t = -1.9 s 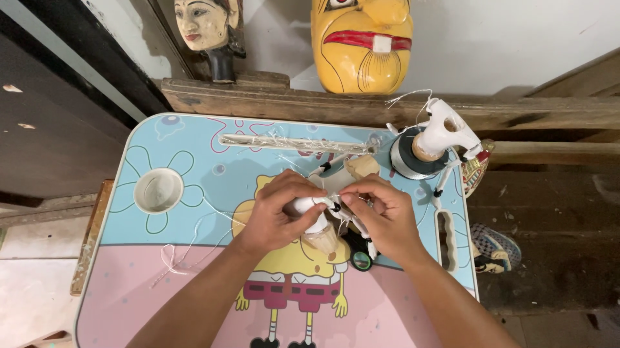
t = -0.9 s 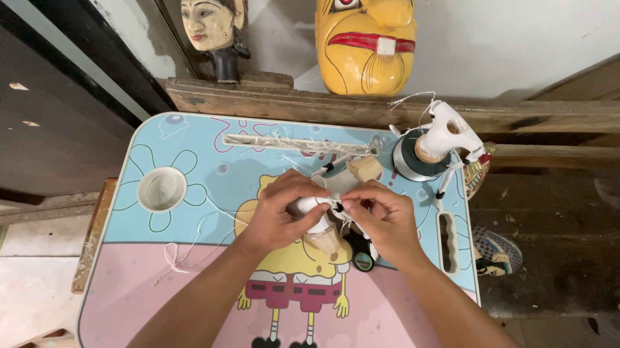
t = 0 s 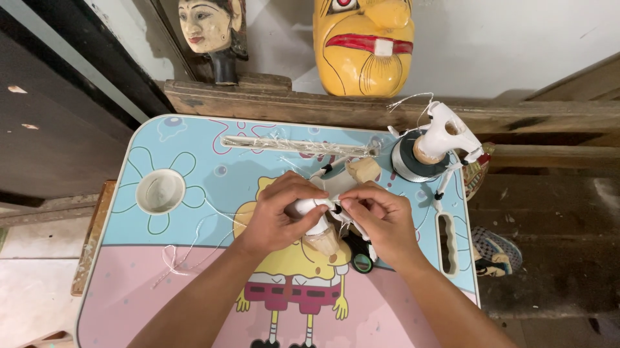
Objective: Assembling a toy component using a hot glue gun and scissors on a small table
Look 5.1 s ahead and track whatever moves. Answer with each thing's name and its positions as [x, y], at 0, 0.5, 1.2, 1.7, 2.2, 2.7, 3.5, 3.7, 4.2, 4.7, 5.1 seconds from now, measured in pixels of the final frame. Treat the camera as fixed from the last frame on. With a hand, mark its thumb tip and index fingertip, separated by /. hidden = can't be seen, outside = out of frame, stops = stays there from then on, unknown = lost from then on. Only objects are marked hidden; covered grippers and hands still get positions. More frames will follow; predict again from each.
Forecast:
white string: [336, 199] [336, 200] [335, 201] [334, 201] [334, 201] [331, 202] [329, 202] [327, 202] [323, 200] [339, 205] [351, 198]
right hand: [344, 203]/[341, 199] [343, 204]/[340, 199] [342, 205]/[339, 200] [341, 205]/[339, 201] [341, 205]/[338, 201] [337, 207]/[334, 201] [331, 211]/[333, 196] [330, 209]/[333, 194] [326, 204]/[326, 193] [348, 210]/[347, 206] [369, 196]/[371, 196]

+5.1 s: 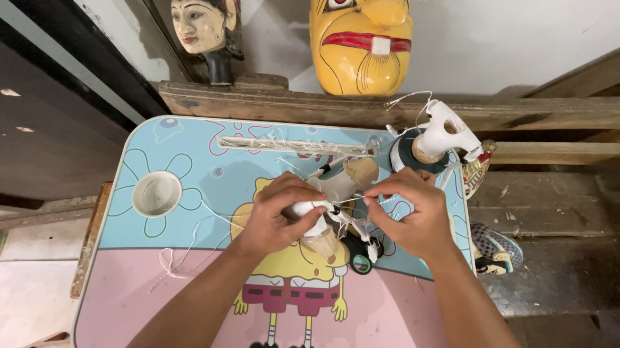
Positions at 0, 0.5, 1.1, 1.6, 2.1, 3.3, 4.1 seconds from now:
white string: [349, 199] [356, 200] [353, 215] [344, 216] [348, 213] stops
right hand: [367, 197]/[369, 198] [381, 199]/[381, 198] [378, 223]/[383, 230] [352, 228]/[354, 209] [369, 221]/[365, 221] [367, 216]/[360, 216] [376, 223]/[368, 223]

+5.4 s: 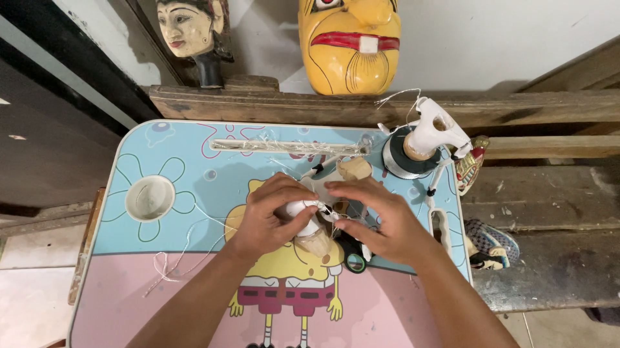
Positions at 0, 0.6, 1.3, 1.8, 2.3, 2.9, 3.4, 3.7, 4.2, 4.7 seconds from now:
white string: [328, 213] [323, 204] [326, 204] [324, 202] [320, 202] [320, 199] stops
right hand: [337, 222]/[329, 190] [325, 214]/[321, 191] [335, 205]/[327, 193] [331, 206]/[328, 195] [327, 201]/[325, 196] [327, 199]/[325, 195] [320, 202]/[319, 196] [320, 204]/[322, 203] stops

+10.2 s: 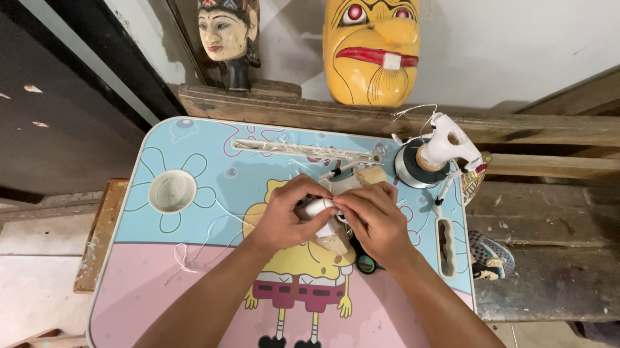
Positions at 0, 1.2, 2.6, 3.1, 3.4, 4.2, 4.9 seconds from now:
white string: [334, 202] [340, 204] [359, 203] [367, 203] [378, 201] [382, 200] [341, 203]
right hand: [342, 202]/[336, 199] [348, 207]/[342, 197] [377, 212]/[379, 196] [397, 207]/[389, 205] [423, 193]/[421, 206] [435, 178]/[435, 190] [348, 204]/[346, 195]

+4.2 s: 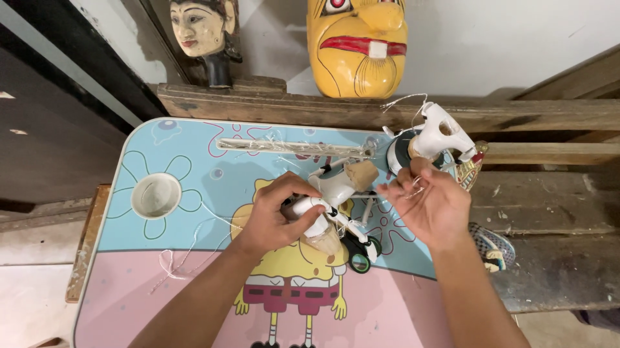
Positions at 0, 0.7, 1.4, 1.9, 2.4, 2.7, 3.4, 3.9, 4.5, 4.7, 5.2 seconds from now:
white string: [373, 196] [330, 201] [321, 200] [325, 204] [321, 196] [323, 198] [319, 199] [319, 200] [321, 200] stops
right hand: [428, 170]/[428, 184] [337, 202]/[334, 193] [328, 199]/[323, 195] [332, 197]/[330, 197] [325, 200]/[320, 196] [329, 199]/[324, 198] [328, 199]/[321, 198] [331, 199]/[323, 198] [327, 199]/[318, 191] [329, 198]/[324, 195] [329, 203]/[329, 191]

